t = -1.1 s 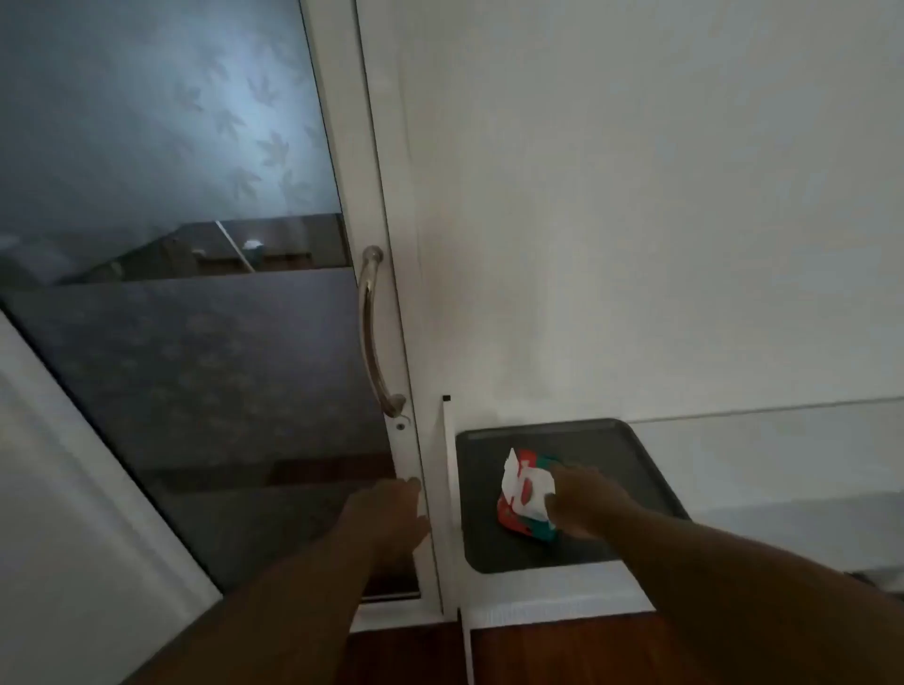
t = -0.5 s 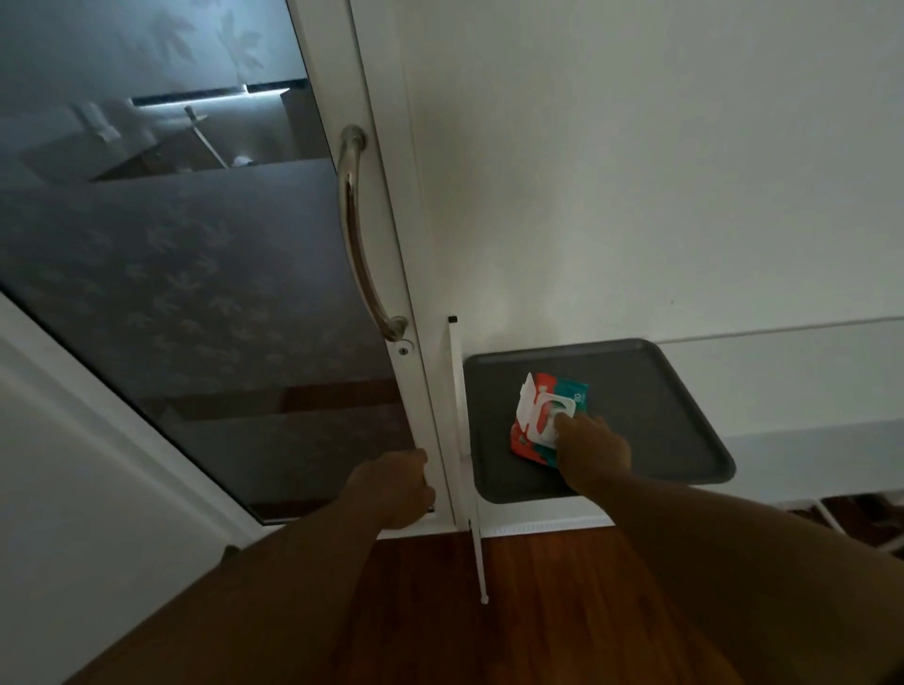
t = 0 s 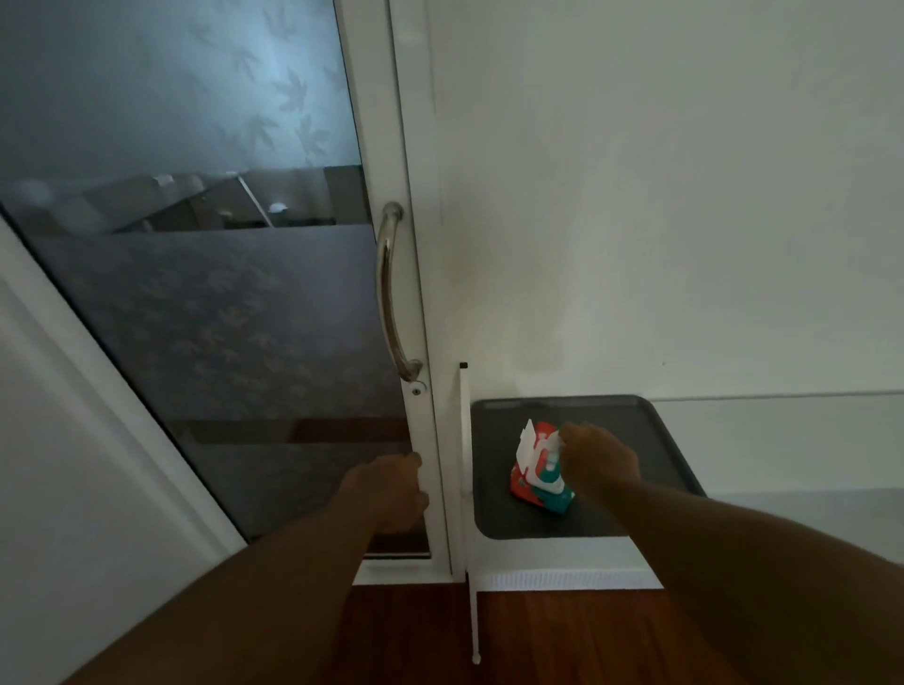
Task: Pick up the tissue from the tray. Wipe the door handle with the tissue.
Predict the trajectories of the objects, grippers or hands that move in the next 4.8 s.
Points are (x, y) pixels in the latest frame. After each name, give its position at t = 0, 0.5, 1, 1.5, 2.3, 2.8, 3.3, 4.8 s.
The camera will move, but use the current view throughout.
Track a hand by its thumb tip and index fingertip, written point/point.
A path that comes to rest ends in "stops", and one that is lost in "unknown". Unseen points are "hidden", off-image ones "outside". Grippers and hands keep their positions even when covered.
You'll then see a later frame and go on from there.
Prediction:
white tissue: (554, 448) (452, 402) (224, 456) outside hidden hidden hidden hidden
left hand: (429, 489)/(420, 456) (294, 494)/(279, 480) outside outside unknown
right hand: (560, 464)/(561, 442) (452, 417)/(454, 417) (236, 457)/(237, 458) outside unknown

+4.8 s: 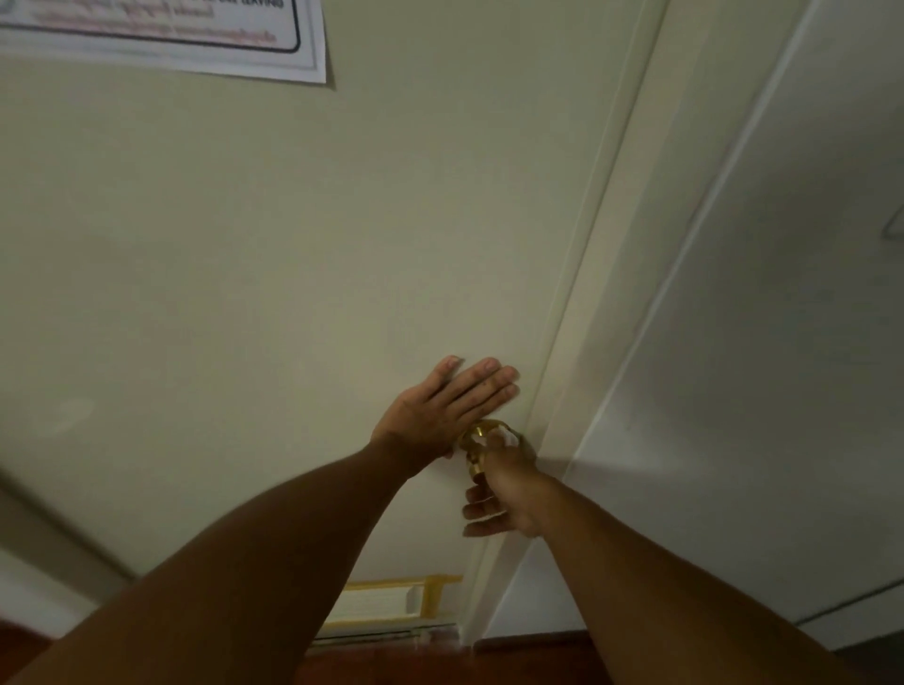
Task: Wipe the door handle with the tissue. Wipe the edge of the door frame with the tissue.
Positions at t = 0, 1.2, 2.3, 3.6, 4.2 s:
white tissue: (497, 436) (470, 446) (512, 437) (398, 495) outside
left hand: (453, 441)/(507, 378) (459, 433)/(508, 380) (444, 482)/(445, 397) (301, 611)/(255, 494) outside
right hand: (493, 433)/(476, 466) (471, 457)/(501, 440) (522, 445)/(514, 438) (421, 500)/(416, 500) outside

